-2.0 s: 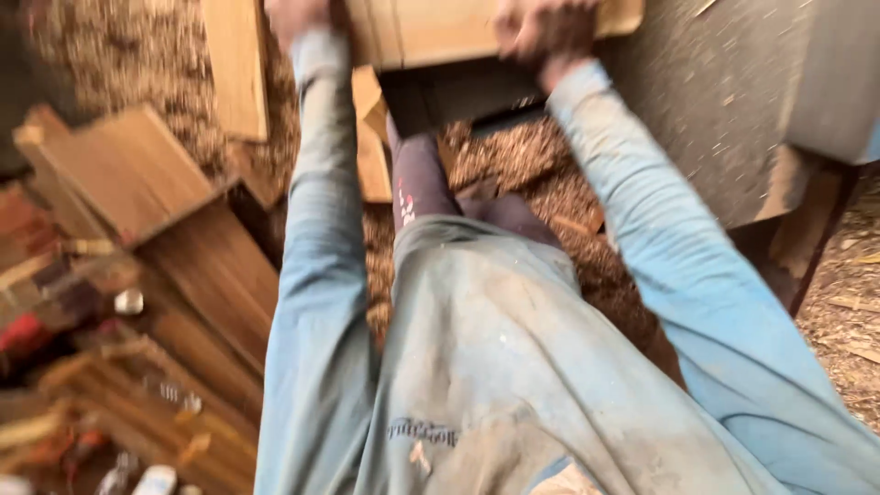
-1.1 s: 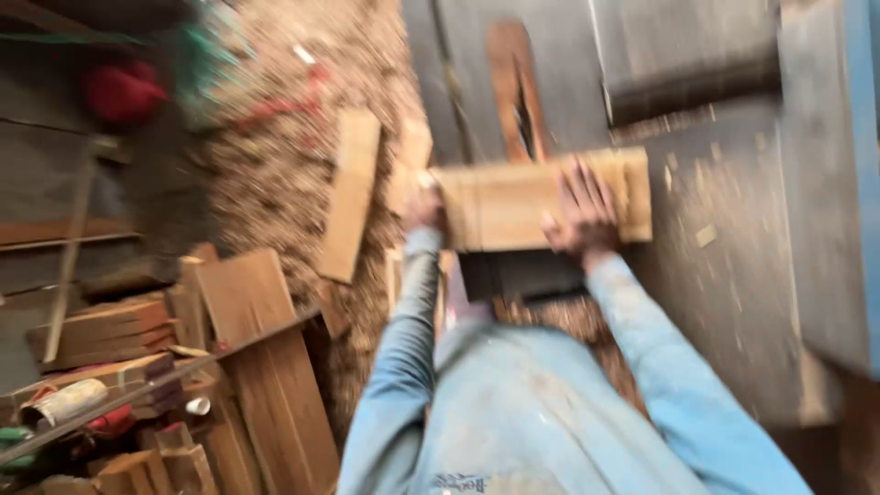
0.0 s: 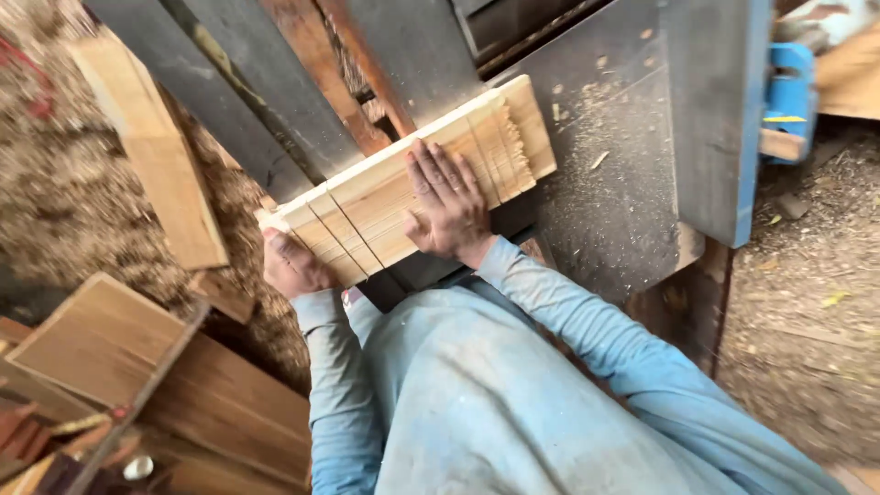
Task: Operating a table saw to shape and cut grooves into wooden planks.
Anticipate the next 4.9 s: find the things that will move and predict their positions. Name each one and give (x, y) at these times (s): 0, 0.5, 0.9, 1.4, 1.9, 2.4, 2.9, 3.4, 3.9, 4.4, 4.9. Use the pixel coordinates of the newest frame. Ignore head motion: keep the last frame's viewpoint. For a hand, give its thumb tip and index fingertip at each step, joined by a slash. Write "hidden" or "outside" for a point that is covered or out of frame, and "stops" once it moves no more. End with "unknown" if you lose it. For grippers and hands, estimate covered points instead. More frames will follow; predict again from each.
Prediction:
light wooden plank with dark lines and a tenon: (410, 188) (387, 145) (405, 161) (423, 182) (425, 170) (425, 176) (422, 174) (422, 169) (419, 158) (419, 156) (416, 147)
left hand: (272, 228)/(290, 223) (256, 180)/(279, 182) (269, 202)/(282, 211) (276, 218)/(287, 227) (270, 214)/(285, 228) (271, 219)/(290, 209) (263, 215)/(292, 219) (267, 207)/(280, 198) (255, 197)/(267, 186) (259, 190)/(266, 180) (256, 184)/(272, 183)
right hand: (408, 210)/(413, 153) (403, 164)/(397, 120) (401, 185)/(412, 125) (403, 225)/(421, 153) (402, 219)/(418, 146) (401, 219)/(415, 147) (400, 217)/(417, 147) (403, 215)/(420, 142) (404, 213)/(423, 136) (410, 199)/(422, 133) (413, 199)/(421, 123)

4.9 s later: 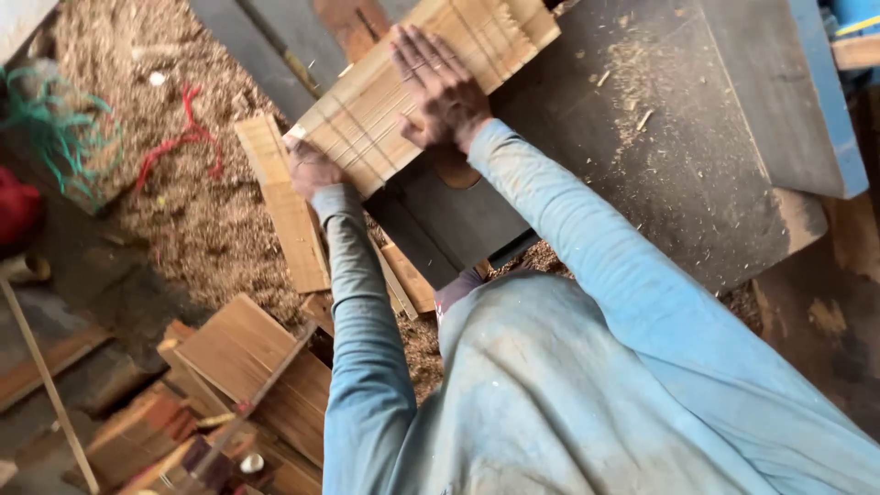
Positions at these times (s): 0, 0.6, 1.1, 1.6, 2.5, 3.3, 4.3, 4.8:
light wooden plank with dark lines and a tenon: (418, 85) (427, 63) (408, 27) (401, 154) (444, 221) (438, 226) (419, 140) (400, 104)
left hand: (291, 132)/(315, 146) (288, 121)/(312, 128) (282, 100)/(315, 118) (386, 274)/(366, 254) (428, 319)/(409, 313) (408, 318)/(383, 315) (351, 181)/(319, 186) (338, 154)/(301, 132)
right hand: (395, 110)/(397, 36) (405, 86)/(406, 8) (394, 69)/outside (583, 288)/(575, 271) (567, 256)/(558, 243) (426, 251)/(409, 244) (414, 157)/(404, 107) (409, 120)/(409, 78)

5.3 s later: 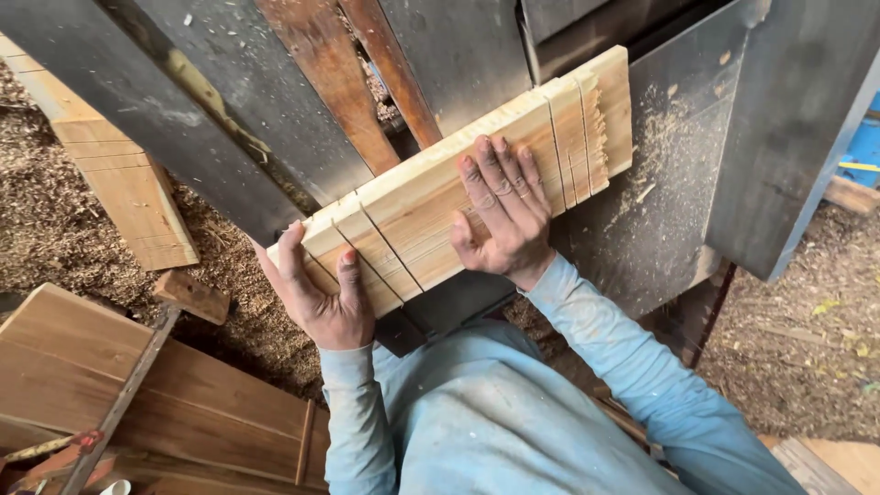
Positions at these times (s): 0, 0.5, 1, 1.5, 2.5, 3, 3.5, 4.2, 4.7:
light wooden plank with dark lines and a tenon: (461, 186) (472, 204) (501, 224) (515, 221) (521, 210) (532, 209) (523, 210) (539, 194) (455, 300)
left hand: (348, 249)/(289, 227) (351, 258)/(301, 239) (349, 277)/(307, 258) (362, 290)/(313, 267) (370, 292)/(321, 270) (390, 304)/(332, 275) (391, 301)/(328, 275) (406, 290)/(328, 271) (403, 380)/(379, 366)
right hand: (466, 210)/(470, 153) (460, 229)/(475, 165) (493, 268)/(511, 216) (509, 265)/(528, 214) (509, 252)/(528, 200) (512, 245)/(530, 191) (510, 239)/(529, 184) (475, 283)/(509, 236) (451, 371)/(438, 353)

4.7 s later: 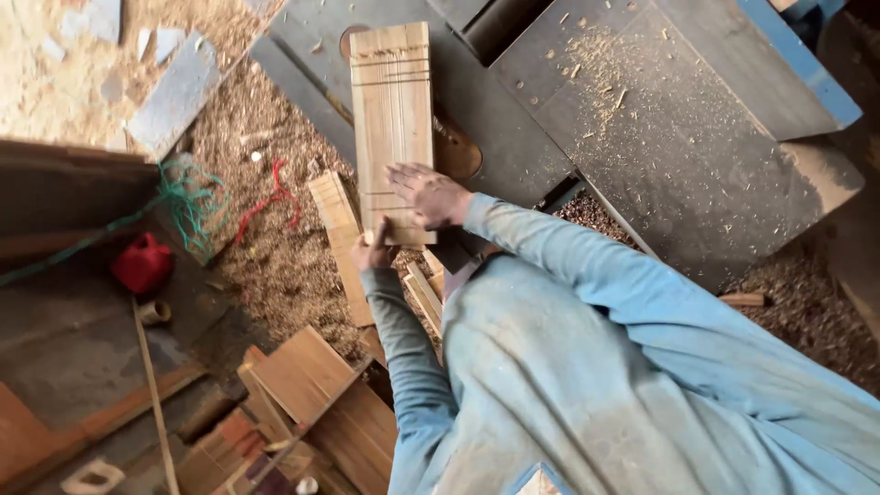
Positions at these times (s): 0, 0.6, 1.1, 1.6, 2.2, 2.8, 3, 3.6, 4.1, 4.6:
light wooden plank with dark lines and a tenon: (393, 135) (412, 211) (413, 208) (404, 208) (409, 130) (369, 95) (365, 94) (368, 91) (384, 97) (392, 100)
left hand: (380, 221)/(376, 226) (377, 305)/(375, 307) (370, 306)/(349, 293) (332, 271)/(339, 261) (327, 182)/(327, 192) (316, 148)/(304, 144) (308, 143)/(299, 143) (308, 143)/(299, 134) (315, 146)/(305, 141) (320, 159)/(305, 153)
right hand: (414, 213)/(388, 178) (520, 234)/(509, 229) (508, 208)/(500, 205) (412, 223)/(386, 195) (397, 132)/(381, 99) (362, 112)/(360, 77) (365, 115)/(364, 84) (362, 107)/(360, 74) (361, 109)/(361, 68) (308, 70)/(332, 17)

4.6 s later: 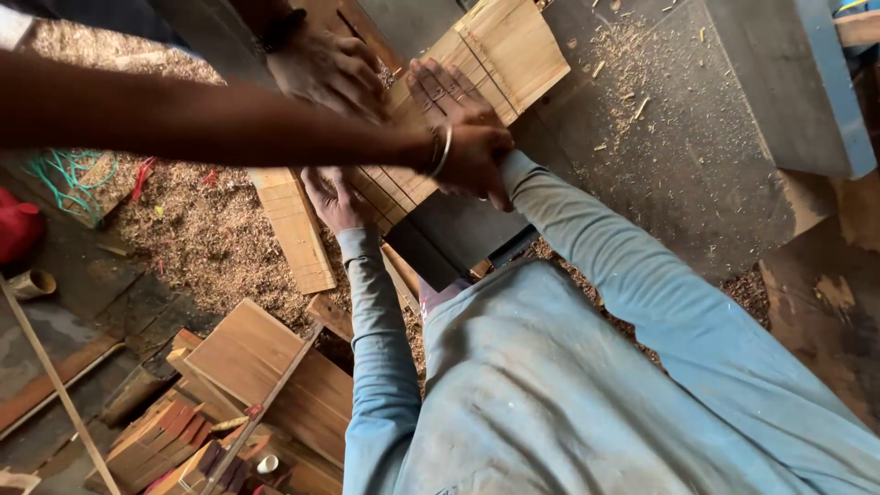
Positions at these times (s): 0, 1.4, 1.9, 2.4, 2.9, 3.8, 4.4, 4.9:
light wooden plank with dark lines and a tenon: (448, 107) (461, 116) (469, 115) (469, 118) (459, 114) (461, 96) (450, 84) (434, 67)
left hand: (336, 167)/(313, 157) (509, 168)/(513, 204) (507, 197)/(516, 197) (487, 154)/(528, 215) (503, 161)/(507, 210) (477, 128)/(486, 160) (324, 133)/(310, 124) (316, 129)/(299, 118)
right hand: (355, 73)/outside (437, 146)/(428, 122) (454, 144)/(447, 114) (494, 195)/(494, 169) (516, 234)/(520, 208) (418, 136)/(407, 81) (405, 153)/(400, 73) (397, 154)/(383, 58)

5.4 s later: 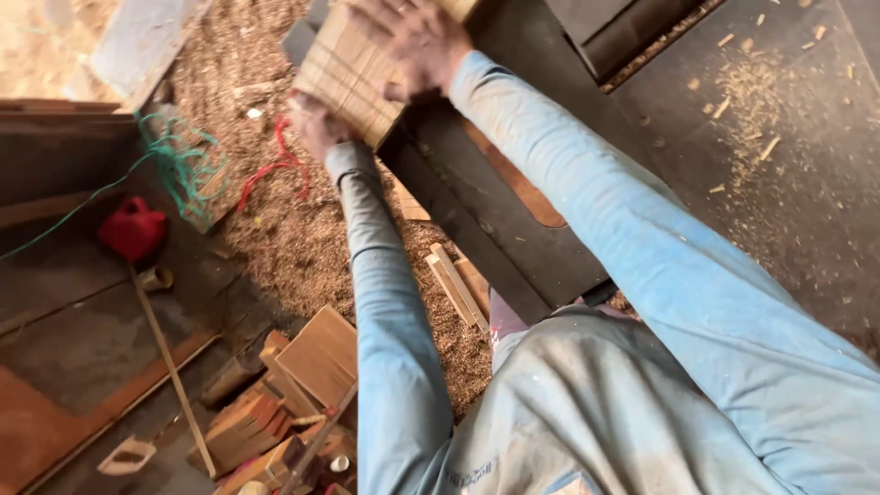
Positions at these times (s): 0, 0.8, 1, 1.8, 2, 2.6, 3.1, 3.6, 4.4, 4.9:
light wooden plank with dark lines and a tenon: (390, 30) (419, 113) (426, 103) (364, 51) (362, 45) (379, 56) (393, 60) (396, 64) (401, 56) (404, 49)
left hand: (284, 104)/(281, 104) (314, 184)/(330, 180) (339, 172)/(332, 176) (294, 111)/(301, 105) (293, 108)/(300, 101) (299, 121)/(299, 111) (297, 122)/(299, 112) (297, 123)/(301, 113) (296, 112)/(294, 102) (294, 109)/(292, 98)
right hand: (374, 87)/(348, 7) (381, 172)/(371, 114) (389, 150)/(377, 101) (365, 90)/(364, 52) (363, 86)/(362, 48) (350, 92)/(350, 47) (356, 117)/(352, 44) (357, 111)/(356, 45) (358, 102)/(358, 34) (358, 95)/(360, 25)

